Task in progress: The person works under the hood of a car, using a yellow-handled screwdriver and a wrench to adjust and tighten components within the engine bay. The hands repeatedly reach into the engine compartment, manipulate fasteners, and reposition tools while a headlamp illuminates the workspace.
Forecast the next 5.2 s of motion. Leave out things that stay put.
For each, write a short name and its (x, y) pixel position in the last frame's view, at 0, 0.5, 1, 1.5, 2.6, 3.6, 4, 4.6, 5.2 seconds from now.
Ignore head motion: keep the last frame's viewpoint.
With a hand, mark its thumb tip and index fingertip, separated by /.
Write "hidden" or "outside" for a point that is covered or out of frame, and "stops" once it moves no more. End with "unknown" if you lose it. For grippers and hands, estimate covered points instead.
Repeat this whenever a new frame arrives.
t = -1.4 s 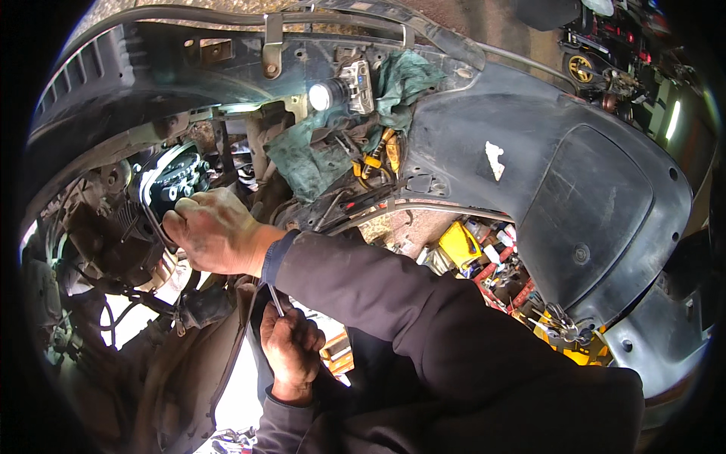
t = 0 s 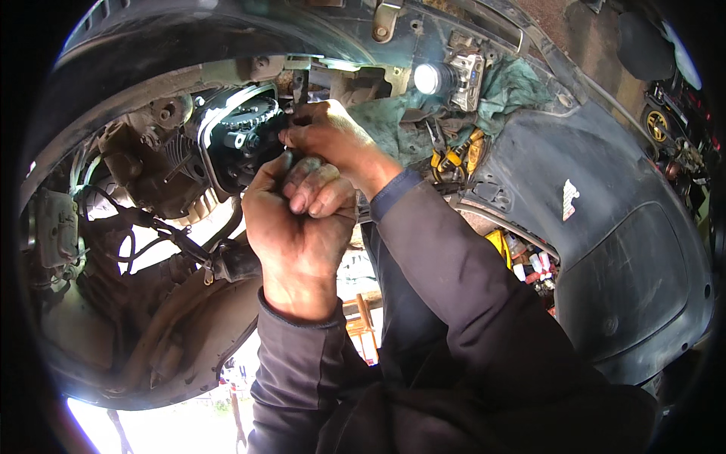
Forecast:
silver ring wrench: hidden hidden (298, 170) (318, 239) (313, 271) (303, 279) (236, 218) (197, 187) (196, 184)
left hand: (284, 158)/(282, 173) (281, 165)/(275, 181) (302, 184)/(299, 207) (327, 270)/(328, 281) (322, 292)/(320, 298) (305, 307)/(321, 326) (234, 254)/(231, 237) (176, 198)/(159, 201) (174, 192)/(157, 205)
right hand: (282, 133)/(287, 141) (279, 136)/(287, 138) (295, 122)/(295, 134) (293, 141)/(275, 134) (266, 175)/(274, 155) (258, 186)/(271, 184) (249, 181)/(247, 195) (218, 180)/(207, 195) (211, 179)/(200, 190)

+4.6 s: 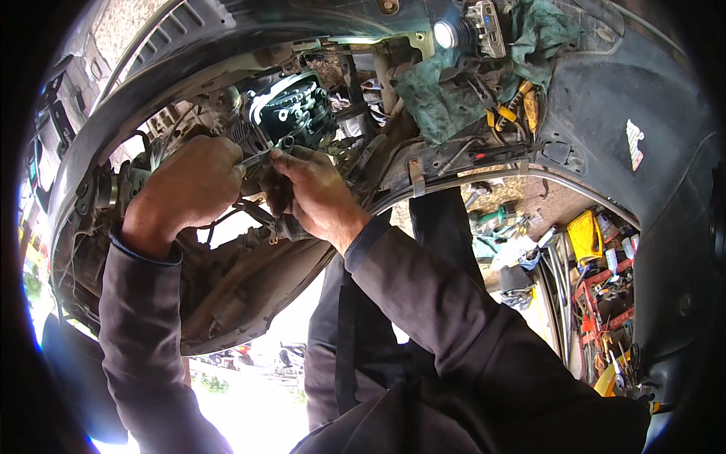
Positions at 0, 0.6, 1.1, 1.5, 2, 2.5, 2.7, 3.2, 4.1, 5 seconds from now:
silver ring wrench: (256, 159) (256, 156) (266, 165) (280, 164) (284, 163) (269, 161) (267, 156) (282, 161) stops
yellow-handled needle-nose pliers: (495, 108) (495, 108) (495, 108) (495, 108) (492, 118) (484, 166) (491, 145) (341, 148) (335, 142) (336, 138)
left hand: (238, 167)/(226, 172) (236, 163)/(223, 174) (261, 175)/(260, 191) (278, 180)/(283, 197) (285, 180)/(292, 194) (264, 171)/(261, 187) (262, 166)/(258, 183) (282, 176)/(289, 196) (290, 170)/(299, 189) (285, 173)/(294, 190)
right hand: (273, 150)/(265, 164) (269, 152)/(259, 160) (275, 166)/(266, 176) (488, 131)/(509, 114) (497, 132)/(507, 120) (494, 232)/(495, 174) (493, 217)/(466, 154) (367, 177)/(370, 161) (364, 153)/(370, 148) (367, 147)/(362, 139)

